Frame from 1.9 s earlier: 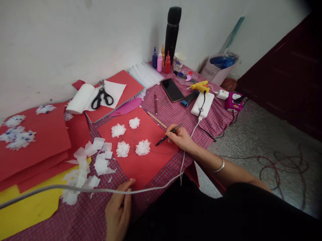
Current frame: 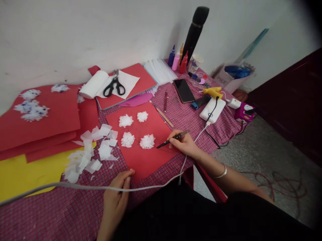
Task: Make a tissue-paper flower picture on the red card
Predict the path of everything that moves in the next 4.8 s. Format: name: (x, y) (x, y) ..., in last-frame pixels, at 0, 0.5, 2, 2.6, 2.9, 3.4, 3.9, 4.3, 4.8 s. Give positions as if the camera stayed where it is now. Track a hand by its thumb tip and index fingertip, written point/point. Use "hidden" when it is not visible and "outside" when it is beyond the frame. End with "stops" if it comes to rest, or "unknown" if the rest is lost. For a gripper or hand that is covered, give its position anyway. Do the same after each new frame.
right hand: (168, 140)/(169, 142) (165, 145)/(163, 144) (165, 146)/(162, 146) (170, 138)/(171, 140) (169, 139)/(168, 141) (167, 142)/(165, 143) (168, 140)/(168, 141) (168, 146)/(167, 145) (169, 146)/(168, 145)

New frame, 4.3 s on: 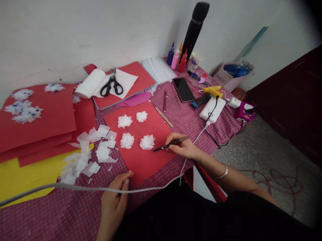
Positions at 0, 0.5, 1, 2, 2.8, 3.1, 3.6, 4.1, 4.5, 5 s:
black brush pen: (169, 144) (172, 144) (180, 140) hidden hidden hidden hidden hidden (256, 148) (218, 125)
left hand: (128, 181)/(132, 175) (128, 181)/(132, 175) (128, 182)/(131, 175) (128, 181)/(130, 173) (131, 176)/(130, 166) (138, 174)/(142, 166) (159, 181)/(156, 164) (146, 177)/(152, 170) (112, 176)/(114, 166) (121, 162)/(120, 157)
right hand: (168, 147)/(167, 146) (169, 147)/(168, 146) (172, 145)/(170, 144) (181, 137)/(180, 140) (178, 148)/(174, 147) (169, 167)/(163, 167) (171, 164)/(166, 165) (160, 170)/(155, 178) (190, 130)/(182, 128) (177, 139)/(167, 137)

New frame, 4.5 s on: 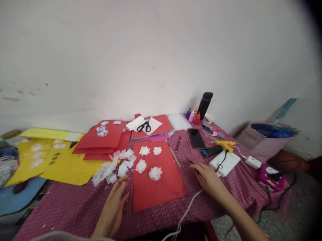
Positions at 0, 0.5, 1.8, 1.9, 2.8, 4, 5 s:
black brush pen: (195, 168) (184, 162) stops
red card with four white tissue flowers: (155, 171) (157, 170) (110, 126) (105, 128) (144, 155) (152, 147) (152, 147)
red pencil: (178, 144) (178, 144) (178, 144) (178, 144) (178, 144) (185, 135) (178, 141)
left hand: (126, 183)/(128, 180) (133, 178)/(133, 176) (96, 136)/(97, 141) (94, 135)/(95, 138) (137, 160)/(138, 161) (148, 169)/(153, 163) (143, 169)/(143, 174)
right hand: (195, 174)/(188, 170) (183, 181)/(174, 176) (186, 175)/(181, 172) (186, 175)/(182, 172) (185, 165)/(182, 164) (183, 138)/(179, 136) (184, 141)/(180, 141)

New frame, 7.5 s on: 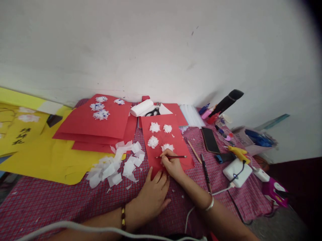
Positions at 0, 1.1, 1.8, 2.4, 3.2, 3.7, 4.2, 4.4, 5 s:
red pencil: (173, 157) (174, 156) (175, 156) (174, 157) (178, 157) (176, 163) stops
right hand: (162, 157)/(161, 159) (164, 155)/(163, 157) (164, 156)/(163, 158) (164, 157)/(163, 159) (166, 158)/(165, 161) (164, 165)/(163, 166) (164, 165)/(163, 166) (164, 166)/(163, 168) (165, 163)/(164, 165)

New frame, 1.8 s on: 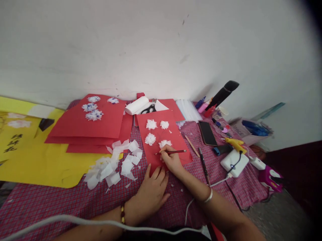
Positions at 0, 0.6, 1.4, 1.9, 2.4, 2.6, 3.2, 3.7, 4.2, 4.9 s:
red pencil: (172, 152) (172, 153) (175, 153) (173, 158) (172, 159) (172, 160) (173, 158) (173, 159) (174, 157) (176, 166)
right hand: (162, 153)/(161, 155) (162, 154)/(161, 155) (163, 154)/(162, 157) (162, 161)/(161, 163) (162, 161)/(161, 163) (162, 162)/(161, 164) (163, 160)/(162, 161) (163, 161)/(162, 163) (164, 160)/(163, 161) (164, 167)/(163, 169)

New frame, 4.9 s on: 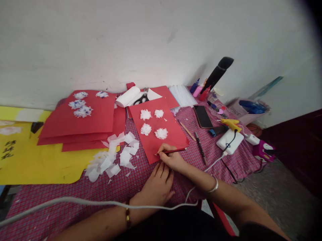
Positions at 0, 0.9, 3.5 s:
red pencil: (172, 151) (170, 152) (179, 140)
left hand: (175, 192)/(173, 169) (175, 191)/(175, 170) (26, 71)/(20, 69)
right hand: (161, 154)/(160, 156) (160, 155)/(159, 157) (167, 143)/(166, 147)

